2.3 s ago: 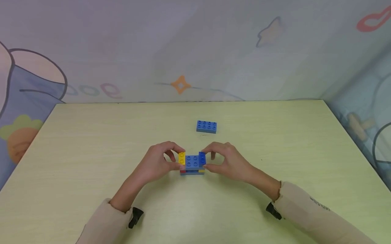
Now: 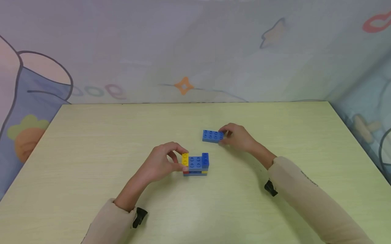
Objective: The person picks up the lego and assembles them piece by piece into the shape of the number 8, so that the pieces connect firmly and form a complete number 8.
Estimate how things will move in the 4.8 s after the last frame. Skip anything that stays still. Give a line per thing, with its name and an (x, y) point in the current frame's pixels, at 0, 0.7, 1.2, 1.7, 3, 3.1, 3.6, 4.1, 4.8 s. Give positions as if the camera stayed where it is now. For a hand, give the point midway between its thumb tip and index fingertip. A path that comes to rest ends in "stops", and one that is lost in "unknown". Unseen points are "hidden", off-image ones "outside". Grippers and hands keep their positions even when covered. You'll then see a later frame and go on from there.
light blue 2x4 lego brick: (213, 136) (203, 144) (196, 156) stops
right hand: (217, 136) (209, 145) (203, 155) stops

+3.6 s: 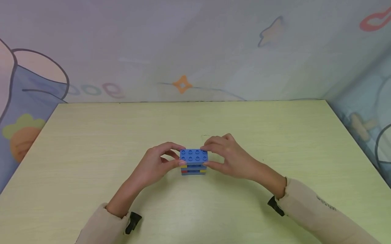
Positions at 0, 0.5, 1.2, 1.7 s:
light blue 2x4 lego brick: (194, 157) (194, 156) (194, 156) (201, 141)
multicolored lego assembly: (194, 169) (194, 169) (194, 169) (200, 161)
left hand: (185, 155) (184, 155) (185, 155) (187, 143)
right hand: (201, 157) (201, 157) (202, 157) (209, 140)

